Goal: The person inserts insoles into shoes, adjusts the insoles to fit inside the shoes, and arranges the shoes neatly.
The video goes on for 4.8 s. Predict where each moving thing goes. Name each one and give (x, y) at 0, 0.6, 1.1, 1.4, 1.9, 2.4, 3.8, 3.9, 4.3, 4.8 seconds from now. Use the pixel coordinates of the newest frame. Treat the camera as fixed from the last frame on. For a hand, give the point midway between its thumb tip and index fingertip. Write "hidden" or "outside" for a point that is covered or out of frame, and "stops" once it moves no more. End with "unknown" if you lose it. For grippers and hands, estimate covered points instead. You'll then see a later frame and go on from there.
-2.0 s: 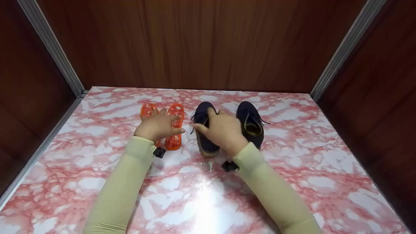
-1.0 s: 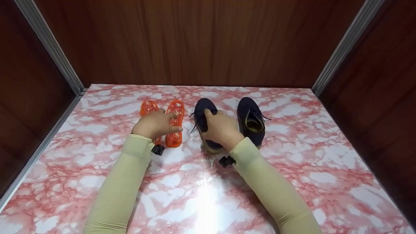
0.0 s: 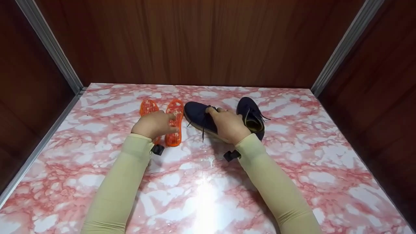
navy lace-up shoe: (210, 122) (211, 121) (210, 121) (210, 121) (210, 122) (208, 123) (197, 149) (197, 150) (195, 155) (193, 156)
left hand: (181, 123) (181, 122) (181, 126) (181, 126) (180, 127) (179, 123) (169, 120) stops
right hand: (214, 117) (219, 115) (222, 119) (222, 119) (223, 120) (223, 121) (213, 143) (213, 144) (211, 148) (210, 151)

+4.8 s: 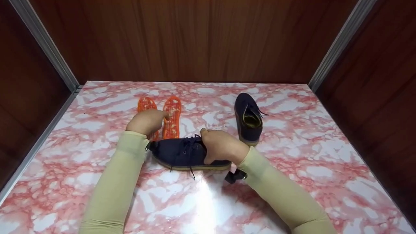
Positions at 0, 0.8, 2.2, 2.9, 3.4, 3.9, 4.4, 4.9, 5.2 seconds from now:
left hand: (168, 118) (174, 123) (192, 146) (194, 145) stops
right hand: (208, 147) (208, 142) (207, 141) (207, 140) (202, 137) (196, 110) (179, 106) (176, 119) (182, 121)

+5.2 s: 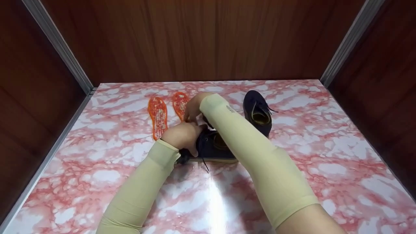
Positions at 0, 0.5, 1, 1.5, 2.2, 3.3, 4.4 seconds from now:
orange patterned insole: (185, 113) (195, 112) (196, 114) (201, 115) (202, 114) (202, 111) (217, 104)
right hand: (191, 120) (207, 118) (212, 116) (216, 113) (203, 110) (202, 112) (216, 105)

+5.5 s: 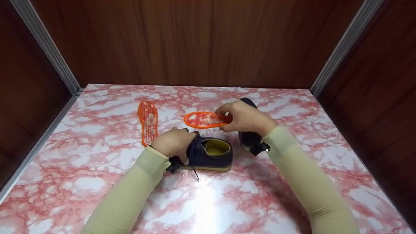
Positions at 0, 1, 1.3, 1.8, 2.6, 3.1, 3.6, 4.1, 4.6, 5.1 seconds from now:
orange patterned insole: (224, 120) (235, 126) (240, 127) (248, 131) (256, 138) (251, 139) (250, 140) (245, 141) (240, 141) (238, 142)
left hand: (195, 150) (194, 151) (194, 151) (196, 137) (213, 144) (210, 149) (202, 154) stops
right hand: (222, 119) (232, 127) (237, 128) (246, 131) (250, 143) (249, 144) (248, 144) (242, 144) (239, 144) (238, 146)

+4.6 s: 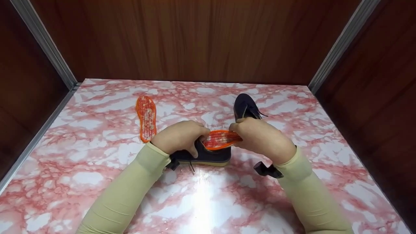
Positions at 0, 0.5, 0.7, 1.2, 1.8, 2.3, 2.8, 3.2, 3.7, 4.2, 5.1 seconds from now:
orange patterned insole: (239, 136) (236, 137) (235, 138) (233, 138) (230, 138) stops
right hand: (237, 139) (236, 141) (233, 142) (230, 140) (227, 139) (227, 140) (238, 140) (238, 139) (234, 137) (235, 139) (237, 141)

